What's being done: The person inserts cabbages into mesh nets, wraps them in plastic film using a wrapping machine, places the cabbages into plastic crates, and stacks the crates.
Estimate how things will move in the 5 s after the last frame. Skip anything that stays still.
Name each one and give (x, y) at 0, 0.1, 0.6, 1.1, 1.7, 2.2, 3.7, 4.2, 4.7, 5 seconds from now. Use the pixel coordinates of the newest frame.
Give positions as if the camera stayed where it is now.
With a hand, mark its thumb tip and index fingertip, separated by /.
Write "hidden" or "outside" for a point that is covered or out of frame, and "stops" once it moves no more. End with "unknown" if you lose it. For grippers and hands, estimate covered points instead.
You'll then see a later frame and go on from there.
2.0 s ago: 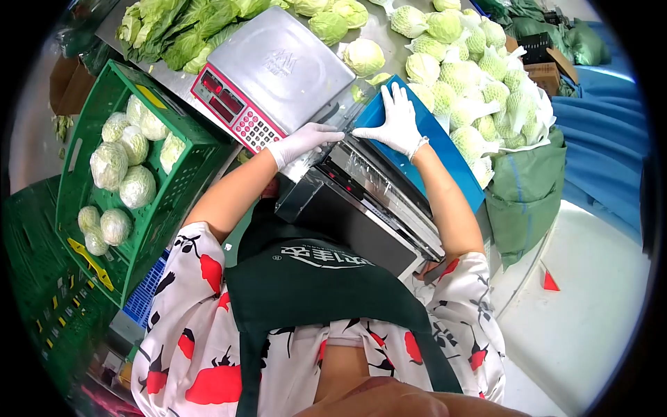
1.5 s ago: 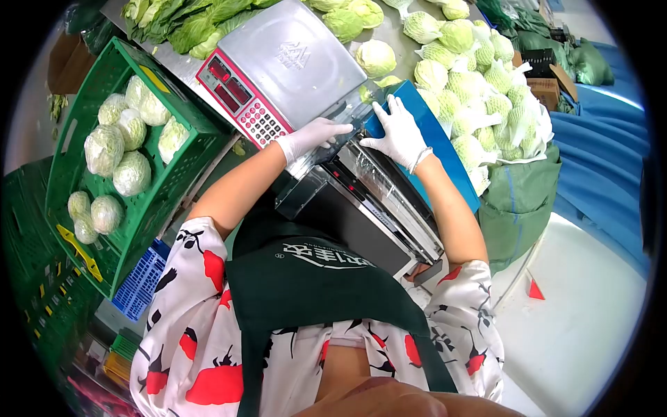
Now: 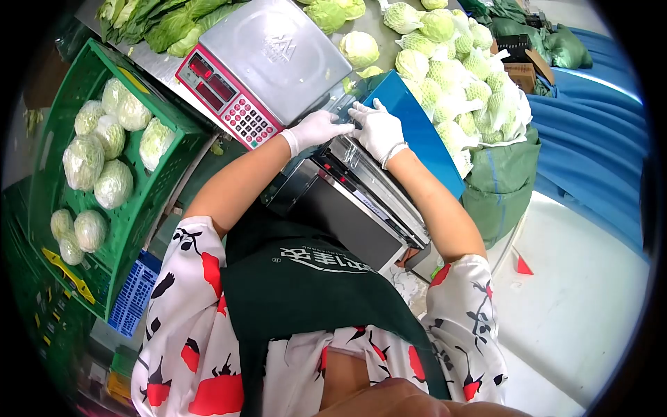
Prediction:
green plastic crate of wrapped cabbages: (113, 172) (113, 172) (113, 172) (113, 172) (113, 172) (113, 172) (116, 163) (110, 239) (124, 331) (117, 340)
left hand: (350, 128)/(335, 120) (350, 128)/(334, 119) (333, 120)/(332, 124) (332, 123)/(335, 128) (237, 211)/(235, 194) (92, 160)/(49, 149) (59, 276)/(66, 274) (99, 362)/(105, 355) outside/(144, 412) outside/(139, 412)
right hand: (354, 132)/(351, 111) (355, 132)/(351, 110) (358, 136)/(353, 109) (360, 137)/(353, 110) (345, 134)/(361, 108) (162, 220)/(147, 201) (106, 78)/(114, 82) (74, 156)/(81, 161) (91, 336)/(96, 340) (83, 344)/(87, 347)

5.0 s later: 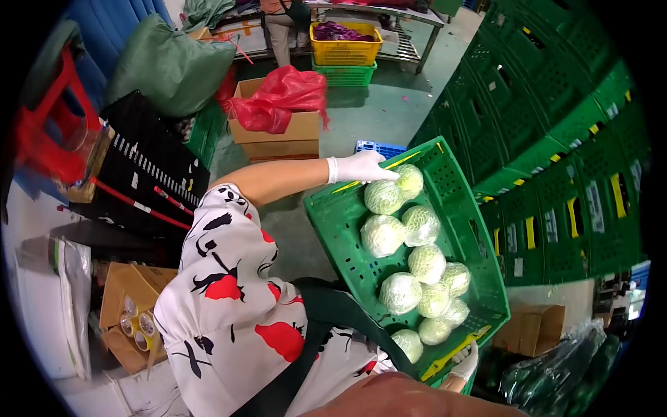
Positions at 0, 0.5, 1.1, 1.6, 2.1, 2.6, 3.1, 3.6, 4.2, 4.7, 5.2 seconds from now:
green plastic crate of wrapped cabbages: (412, 261) (397, 224) (401, 195) (403, 183) (408, 200) stops
green folding plastic crate: hidden (446, 411) (446, 411) (446, 411) (446, 411) (446, 411) (446, 411) outside outside (443, 416) outside
left hand: (395, 179)/(388, 174) (389, 161)/(379, 163) (402, 143)/(397, 145) (404, 138)/(400, 132) (382, 176)/(389, 167) (378, 240)/(382, 238) (416, 376)/(421, 376) outside outside outside outside
right hand: (476, 339)/(471, 348) (435, 290)/(432, 293) (416, 252)/(411, 254) (410, 230)/(405, 234) (388, 231)/(387, 240) (339, 311)/(333, 316) (293, 367)/(291, 361) (295, 389)/(297, 383) outside outside outside

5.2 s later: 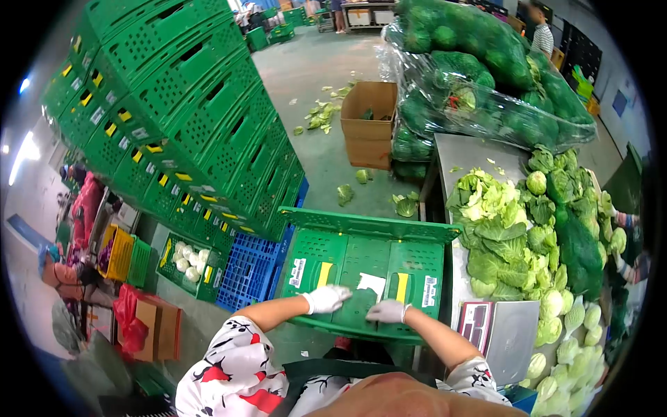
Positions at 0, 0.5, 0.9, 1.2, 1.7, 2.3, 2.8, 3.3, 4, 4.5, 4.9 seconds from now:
green folding plastic crate: (365, 276) (365, 271) (356, 274) (366, 274) (361, 281) (372, 301) (388, 290) stops
cabbage in white mesh net: hidden hidden hidden hidden hidden hidden (536, 414) (536, 414) (538, 415) (545, 412) (560, 412)
bare pale green cabbage: hidden hidden hidden hidden hidden hidden outside (547, 397) (556, 359) (561, 348) (556, 357)
left hand: (339, 307)/(350, 295) (333, 323)/(334, 315) (280, 294)/(273, 294) (297, 319)/(299, 308) (319, 345)/(317, 336) (399, 399)/(420, 387) (542, 411)/(550, 396) (553, 399)/(549, 390) (556, 364)/(560, 344) (556, 363)/(570, 342) (562, 366)/(569, 351)
right hand: (368, 319)/(369, 317) (373, 323)/(379, 315) (437, 300)/(448, 307) (434, 307)/(444, 314) (421, 345)/(424, 347) outside outside outside (536, 415)/(549, 406) (538, 415)/(559, 409) unknown

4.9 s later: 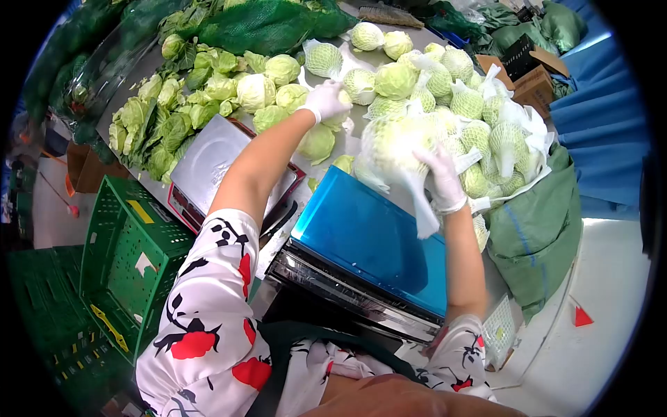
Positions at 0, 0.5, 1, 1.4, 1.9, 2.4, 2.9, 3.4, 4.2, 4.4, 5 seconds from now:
cabbage in white mesh net: (401, 148) (239, 192) (221, 192) (220, 196) (266, 234) (398, 276) (401, 286) (401, 286) (350, 352) (334, 349) (319, 348)
sheet of clear plastic film: (352, 278) (352, 278) (352, 278) (352, 278) (352, 278) (352, 278) (352, 278) (351, 327) (345, 334) (333, 333) (310, 337)
left hand: (351, 106)/(343, 86) (215, 122)/(216, 112) (123, 213)/(126, 198) (204, 182)/(221, 180) (265, 228)/(270, 174) (409, 241)/(405, 248) (297, 280)/(297, 258) (294, 363)/(302, 358) (343, 366)/(345, 337) (337, 350)/(330, 345) (279, 335)/(288, 333)
right hand: (416, 149)/(412, 128) (228, 209)/(255, 156) (248, 189)/(281, 163) (223, 161)/(223, 163) (273, 192)/(270, 183) (423, 257)/(421, 243) (412, 329)/(432, 330) (410, 402)/(410, 396) (363, 363)/(367, 342) (353, 350)/(336, 348) (350, 366)/(342, 369)

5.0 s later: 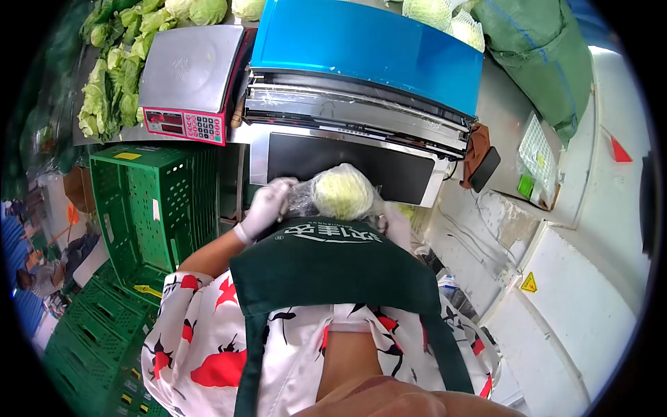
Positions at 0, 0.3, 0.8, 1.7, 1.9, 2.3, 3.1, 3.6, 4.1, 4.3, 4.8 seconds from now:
cabbage in white mesh net: (342, 194) (345, 207) (302, 196) (158, 198) (158, 198) (158, 198) (158, 198) (158, 198) hidden hidden hidden
cabbage in white mesh net: outside outside outside outside (195, 15) (181, 43) outside (389, 47) stops
sheet of clear plastic film: (336, 194) (346, 206) (305, 194) hidden hidden hidden hidden hidden hidden hidden hidden
left hand: (286, 187)/(297, 183) (316, 206)/(327, 196) (278, 175)/(309, 164) (109, 175)/(105, 173) (121, 126)/(114, 121) (110, 171)/(106, 164) (255, 5)/outside (327, 57)/(305, 20) (260, 98)/(277, 84) (264, 97)/(278, 84) (277, 86)/(274, 83)
right hand: (385, 207)/(378, 214) (333, 205)/(320, 200) (366, 123)/(374, 104) outside (186, 26)/(193, 7) (169, 30)/(194, 9) outside (441, 71)/(467, 66) (438, 132)/(441, 121) (434, 127)/(434, 114) (436, 111)/(437, 108)

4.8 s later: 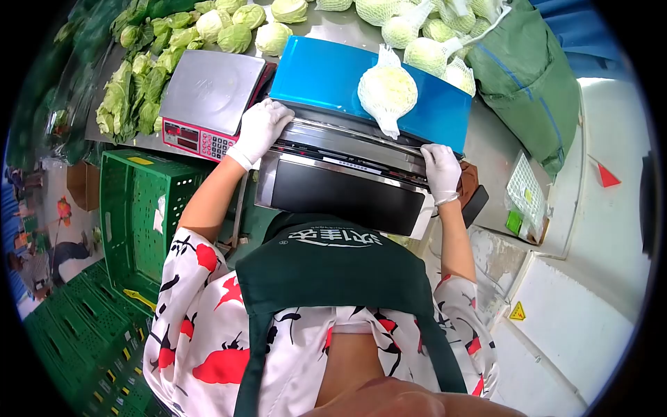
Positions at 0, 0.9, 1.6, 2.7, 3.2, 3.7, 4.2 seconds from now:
cabbage in white mesh net: (388, 91) (387, 88) (356, 209) (336, 233) (335, 244) (252, 186) hidden
sheet of clear plastic film: (354, 139) (386, 67) (353, 204) (337, 231) (334, 244) (249, 183) hidden
left hand: (291, 118)/(289, 115) (360, 86)/(349, 16) (347, 213)/(353, 187) (313, 233)/(312, 232) (329, 178)/(336, 159) (227, 166)/(251, 156) (149, 126)/(139, 116)
right hand: (426, 149)/(427, 146) (414, 119)/(441, 58) (370, 218)/(369, 208) (354, 234)/(349, 233) (322, 214)/(310, 212) (450, 79)/(457, 79) (440, 39)/(445, 50)

